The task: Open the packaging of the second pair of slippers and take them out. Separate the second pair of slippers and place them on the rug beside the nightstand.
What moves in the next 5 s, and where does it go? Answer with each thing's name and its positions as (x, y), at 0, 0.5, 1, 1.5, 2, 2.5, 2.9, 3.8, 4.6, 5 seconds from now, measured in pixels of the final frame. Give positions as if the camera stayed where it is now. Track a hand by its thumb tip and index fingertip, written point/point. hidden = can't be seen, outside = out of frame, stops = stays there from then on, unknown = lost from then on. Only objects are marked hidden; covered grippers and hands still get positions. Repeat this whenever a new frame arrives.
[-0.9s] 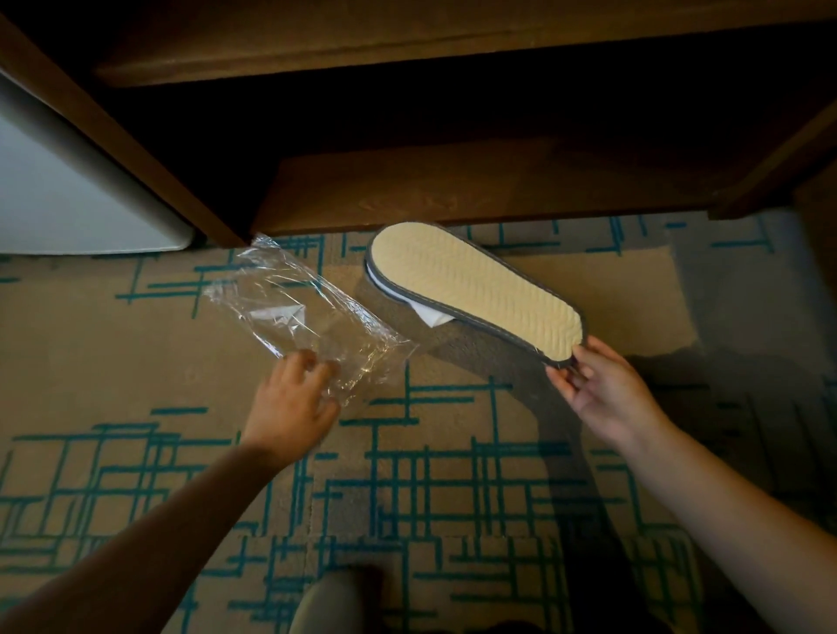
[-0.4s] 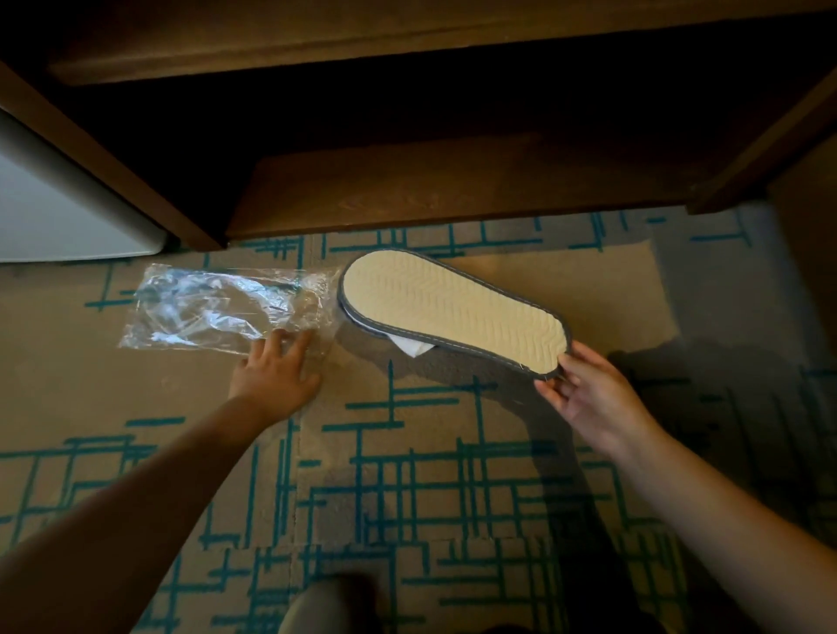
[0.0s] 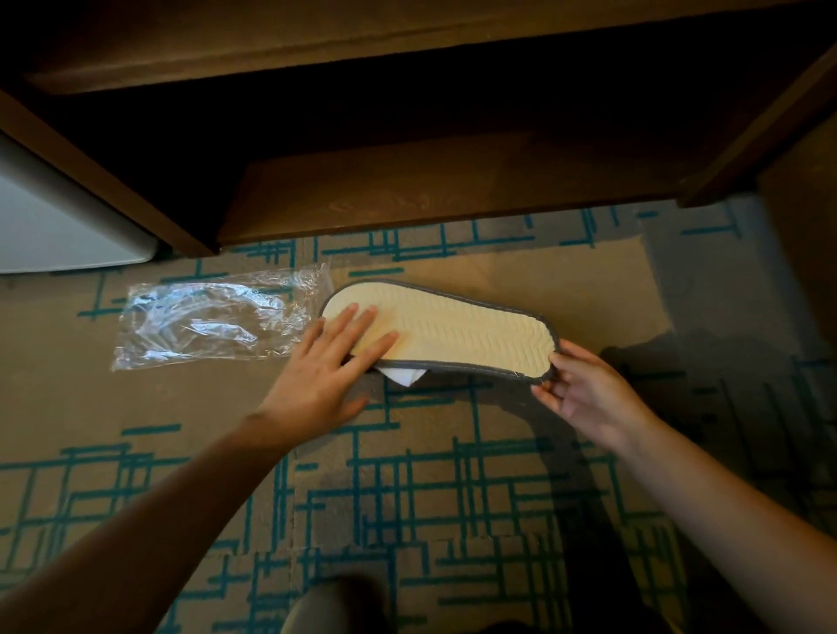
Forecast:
white slipper with gray trim: (439, 328) (479, 347) (570, 375) (532, 363) (560, 364) (576, 519) (576, 519) (633, 489) (653, 500) (695, 465)
white slipper with gray trim and creased upper: (408, 374) (464, 386) (577, 392) (552, 393) (672, 444) (749, 446) (620, 363) (549, 387) (630, 411) (667, 384)
left hand: (365, 398)/(385, 327) (391, 406)/(411, 373) (526, 465)/(540, 407) (459, 393)/(475, 374) (480, 349)/(487, 336) (545, 444)/(548, 439) (501, 361)/(517, 349) (446, 445)/(516, 410) (516, 419)/(594, 418) (551, 389)/(627, 386)
right hand: (546, 360)/(537, 341) (587, 330)/(570, 327) (509, 413)/(538, 385) (516, 412)/(537, 384) (658, 499)/(664, 489) (713, 500)/(730, 482) (585, 432)/(591, 408) (533, 558)/(562, 508) (526, 527)/(572, 492) (569, 491)/(613, 461)

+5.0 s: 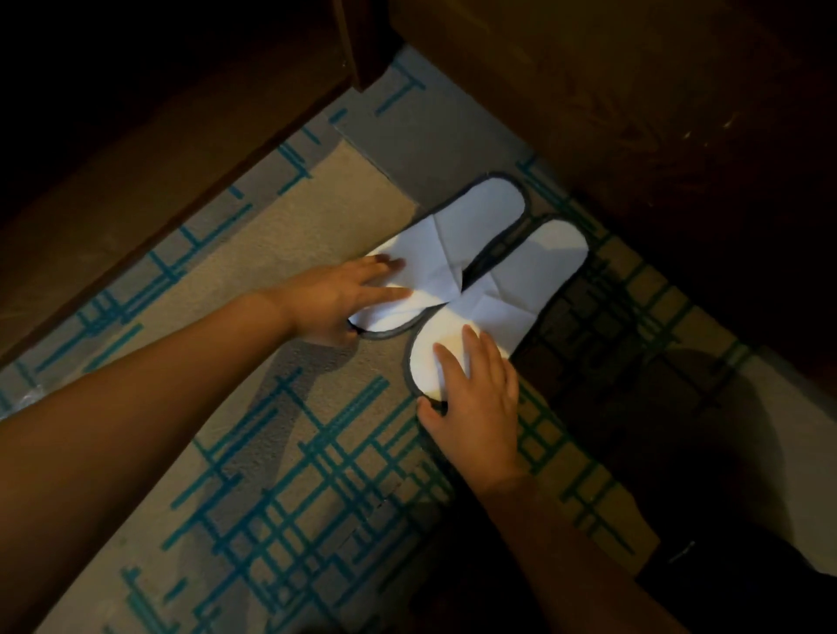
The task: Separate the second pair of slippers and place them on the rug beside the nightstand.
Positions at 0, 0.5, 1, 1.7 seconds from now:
left hand: (357, 332)/(410, 282) (362, 325)/(413, 273) (357, 329)/(404, 278) (377, 334)/(385, 287)
right hand: (423, 406)/(441, 353) (423, 400)/(443, 349) (428, 400)/(449, 350) (432, 381)/(449, 336)

